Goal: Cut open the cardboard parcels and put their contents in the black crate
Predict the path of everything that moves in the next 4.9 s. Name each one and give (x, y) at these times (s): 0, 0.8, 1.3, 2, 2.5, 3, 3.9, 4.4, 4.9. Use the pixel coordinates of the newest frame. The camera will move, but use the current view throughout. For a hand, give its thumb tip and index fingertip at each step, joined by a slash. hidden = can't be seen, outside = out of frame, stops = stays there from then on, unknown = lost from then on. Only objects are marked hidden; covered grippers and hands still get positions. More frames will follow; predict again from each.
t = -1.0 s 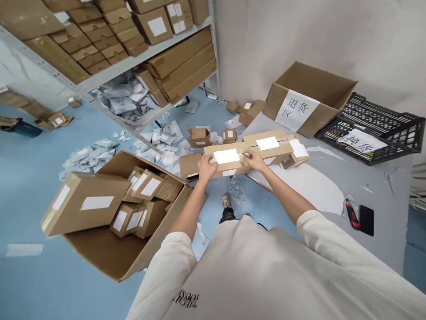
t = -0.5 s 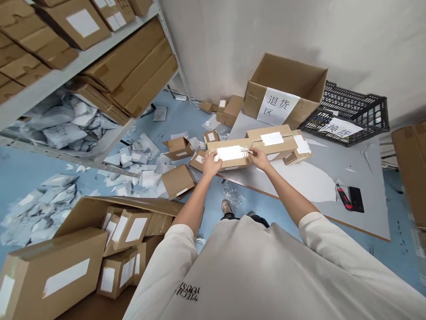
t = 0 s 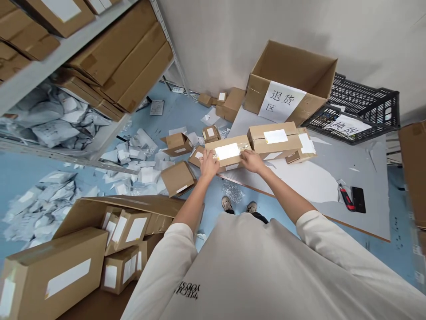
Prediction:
cardboard parcel with white labels: (228, 153) (229, 153) (221, 149) (233, 147) (234, 146) (232, 144) stops
larger cardboard parcel: (274, 140) (274, 140) (274, 140) (274, 140) (274, 140) (276, 134) (272, 148) (273, 147) (269, 148)
left hand: (216, 162)/(213, 151) (235, 173)/(226, 156) (215, 161)/(210, 148) (218, 159)/(220, 151) (220, 155)/(219, 143) (260, 153)/(265, 143) (267, 167)/(260, 153) (270, 166)/(261, 154) (237, 159)/(240, 152)
right hand: (242, 160)/(239, 154) (247, 156)/(244, 148) (230, 167)/(235, 158) (241, 164)/(243, 153) (261, 154)/(258, 149) (282, 156)/(283, 143) (289, 152)/(289, 146) (278, 166)/(278, 159) (282, 154)/(286, 145)

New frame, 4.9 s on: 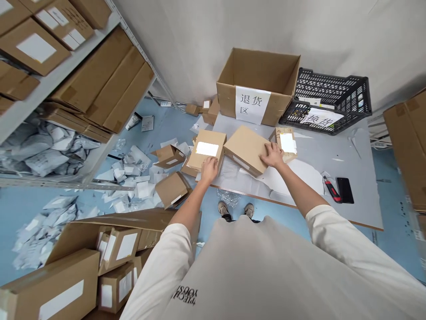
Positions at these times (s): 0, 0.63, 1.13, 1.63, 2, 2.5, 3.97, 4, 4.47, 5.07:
cardboard parcel with white labels: (206, 152) (214, 147) (214, 145) stops
small taped cardboard parcel: (286, 144) (286, 144) (286, 144) (281, 143) (283, 143) (276, 151) (290, 166) (291, 166) (295, 170) (298, 168)
left hand: (215, 165)/(218, 159) (217, 167)/(221, 157) (227, 159)/(229, 151) (266, 162)/(268, 154) (272, 170)/(273, 163) (273, 176)/(270, 165) (284, 169)/(277, 158) (285, 169)/(278, 157) (286, 164)/(281, 156) (291, 157)/(283, 151)
right hand: (260, 155)/(264, 145) (248, 160)/(262, 154) (261, 162)/(267, 157) (276, 154)/(284, 150) (280, 154)/(288, 145) (285, 162)/(286, 157) (309, 166)/(307, 166) (310, 168)/(308, 168) (319, 172)/(318, 170) (323, 162)/(320, 161)

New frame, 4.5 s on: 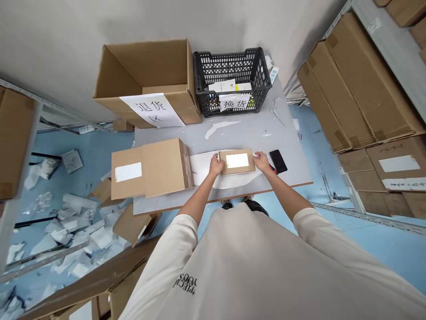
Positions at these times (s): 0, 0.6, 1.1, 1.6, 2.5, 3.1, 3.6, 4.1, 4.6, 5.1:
small taped cardboard parcel: (236, 161) (238, 159) (239, 161) (239, 161) (241, 168) (241, 160) (240, 160) (229, 158) (246, 154) (233, 157)
left hand: (222, 161)/(217, 153) (222, 153)/(216, 149) (224, 161)/(221, 161) (225, 161)/(220, 157) (229, 169)/(221, 159) (227, 161)/(223, 155) (226, 164)/(226, 157) (221, 160)/(218, 153) (236, 160)/(233, 152) (237, 161)/(228, 156)
right hand: (253, 157)/(254, 154) (252, 147)/(252, 145) (253, 157)/(255, 157) unknown

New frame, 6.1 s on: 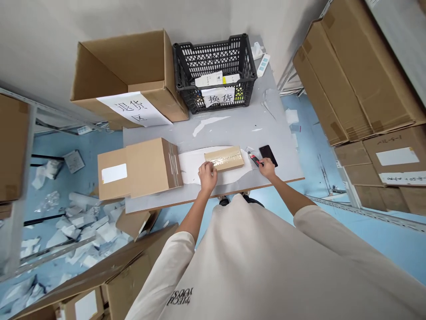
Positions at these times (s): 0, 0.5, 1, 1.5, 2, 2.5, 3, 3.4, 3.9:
red and black utility knife: (255, 160) (255, 160) (255, 160) (255, 160) (258, 159) (258, 152) (224, 160) (211, 166) (209, 166)
left hand: (213, 169)/(213, 165) (213, 170)/(214, 165) (213, 171)/(214, 165) (213, 171)/(213, 165) (213, 171)/(214, 165) (216, 176)/(217, 165) (218, 179)/(221, 167) stops
right hand: (260, 164)/(258, 163) (260, 163)/(260, 161) (263, 160)/(267, 156) (271, 163)/(273, 155) (256, 165)/(259, 162) (257, 158)/(259, 156) (233, 158)/(231, 155) (226, 161)/(226, 159) (225, 161)/(225, 159)

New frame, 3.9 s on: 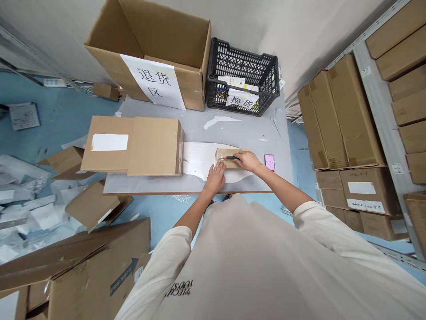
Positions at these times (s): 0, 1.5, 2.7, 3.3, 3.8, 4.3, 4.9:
red and black utility knife: (232, 158) (238, 160) (268, 158) (264, 158) (253, 156) (261, 161) (258, 162)
left hand: (221, 177)/(226, 166) (219, 177)/(225, 166) (235, 170)/(236, 159) (235, 169)/(237, 159) stops
right hand: (235, 159)/(234, 158) (243, 161)/(241, 160) (271, 161)/(268, 161) (262, 160)/(262, 163) (257, 157)/(254, 157) (259, 164)/(260, 166) (257, 165)/(260, 168)

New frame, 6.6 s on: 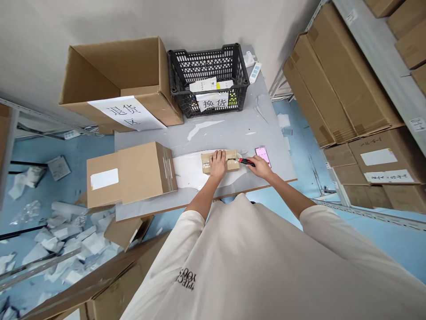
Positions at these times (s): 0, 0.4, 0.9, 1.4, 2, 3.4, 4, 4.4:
red and black utility knife: (247, 162) (254, 151) (228, 151) (241, 156) (240, 152) (241, 160) (244, 167) (244, 159)
left hand: (226, 161)/(226, 150) (226, 161)/(225, 151) (216, 174)/(218, 167) (227, 160)/(221, 153) (215, 175)/(225, 159) (217, 172)/(225, 162) (217, 171)/(224, 161) (218, 162)/(221, 153)
right hand: (247, 165)/(245, 160) (254, 156)/(254, 151) (229, 155)/(228, 153) (238, 159)/(240, 159) (239, 154)/(240, 157) (240, 164)/(243, 165) (242, 170)/(245, 171) (244, 160)/(245, 162)

